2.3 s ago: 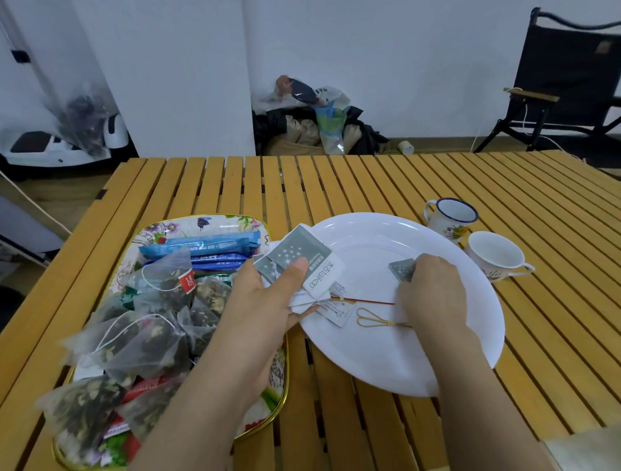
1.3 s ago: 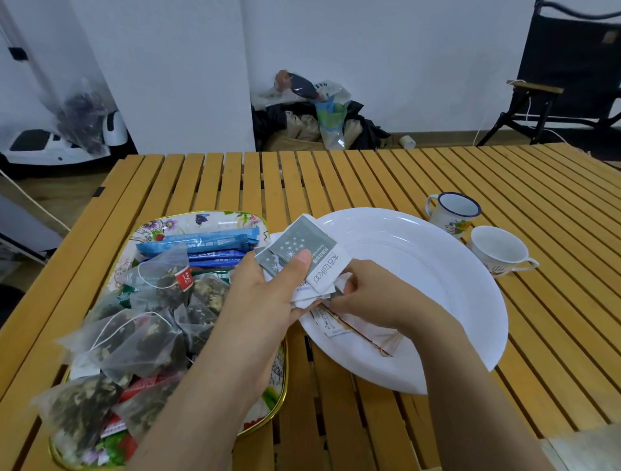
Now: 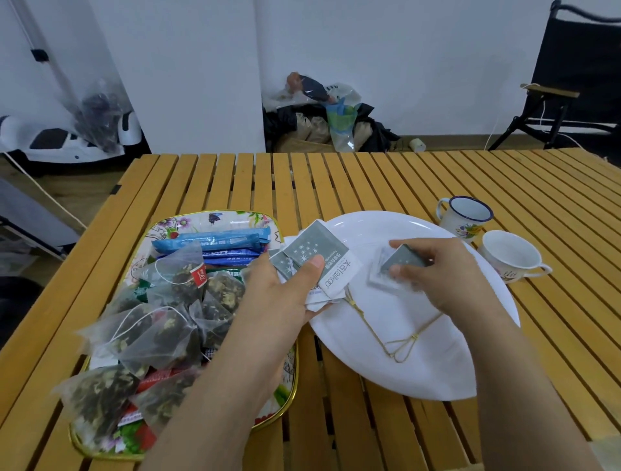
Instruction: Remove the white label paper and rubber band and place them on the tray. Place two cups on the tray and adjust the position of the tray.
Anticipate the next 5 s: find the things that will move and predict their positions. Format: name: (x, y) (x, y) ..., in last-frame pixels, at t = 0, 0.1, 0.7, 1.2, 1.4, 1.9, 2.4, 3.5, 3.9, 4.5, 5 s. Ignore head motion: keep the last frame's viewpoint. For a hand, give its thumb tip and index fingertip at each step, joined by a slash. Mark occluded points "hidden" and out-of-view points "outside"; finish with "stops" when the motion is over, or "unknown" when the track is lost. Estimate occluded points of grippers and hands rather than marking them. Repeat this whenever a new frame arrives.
stack of white and gray paper labels: (315, 260) (317, 261) (168, 182) (204, 239) (207, 243) (197, 228) stops
small bunch of gray and white paper labels: (398, 265) (408, 247) (211, 181) (232, 243) stops
thin rubber band: (369, 325) (369, 325) (369, 325) (369, 325) (369, 325) (369, 325) (364, 327) (215, 236) hidden hidden hidden
looped rubber band: (411, 340) (411, 340) (411, 340) (411, 340) (411, 340) (411, 340) (406, 344) (247, 223) hidden hidden hidden
white teacup: (510, 256) (510, 256) (510, 256) (510, 256) (510, 256) (510, 256) (510, 256) (510, 256) (510, 256) (510, 256) (498, 241)
left hand: (320, 258)/(313, 242) (323, 259)/(315, 242) (168, 175)/(180, 167) (201, 225)/(178, 219) (187, 228)/(178, 220) (191, 191)/(208, 179) (354, 302)/(379, 280) (191, 244)/(186, 242) (167, 228)/(166, 241) (350, 315)/(351, 295) (404, 356)/(374, 327)
right hand: (392, 266)/(385, 241) (413, 245)/(396, 228) (215, 178)/(218, 195) (227, 235)/(245, 227) (230, 234)/(235, 221) (354, 255)/(350, 244) (428, 318)/(407, 304) (239, 226)/(225, 230) (221, 237)/(202, 238) (402, 302)/(390, 298) (511, 272)/(496, 250)

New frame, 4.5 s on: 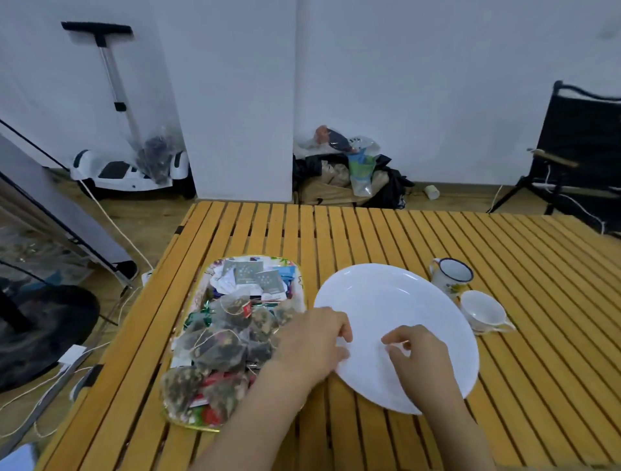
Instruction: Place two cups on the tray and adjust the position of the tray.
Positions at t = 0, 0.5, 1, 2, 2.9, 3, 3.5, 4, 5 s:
white enamel mug with blue rim: (452, 277) (452, 277) (451, 275) (298, 273) (233, 236) stops
white teacup: (483, 312) (476, 300) (442, 301) (341, 305) (280, 238) (279, 238) (269, 240) stops
large white plate: (395, 333) (395, 333) (395, 333) (395, 333) (395, 333) (395, 333) (395, 333) (395, 333) (392, 317)
left hand: (351, 349)/(353, 334) (387, 383)/(368, 360) (372, 322)/(377, 330) (282, 263)/(293, 234) (228, 245)/(216, 229) (229, 244)/(217, 229) (226, 245)/(221, 235) (197, 284)/(198, 276) (180, 339)/(183, 316)
right hand: (390, 343)/(382, 339) (480, 328)/(471, 308) (476, 290)/(465, 292) (328, 275)/(314, 281) (296, 239)/(297, 236) (294, 238)/(298, 237) (292, 238)/(292, 245) (316, 277)/(319, 281) (334, 365)/(328, 349)

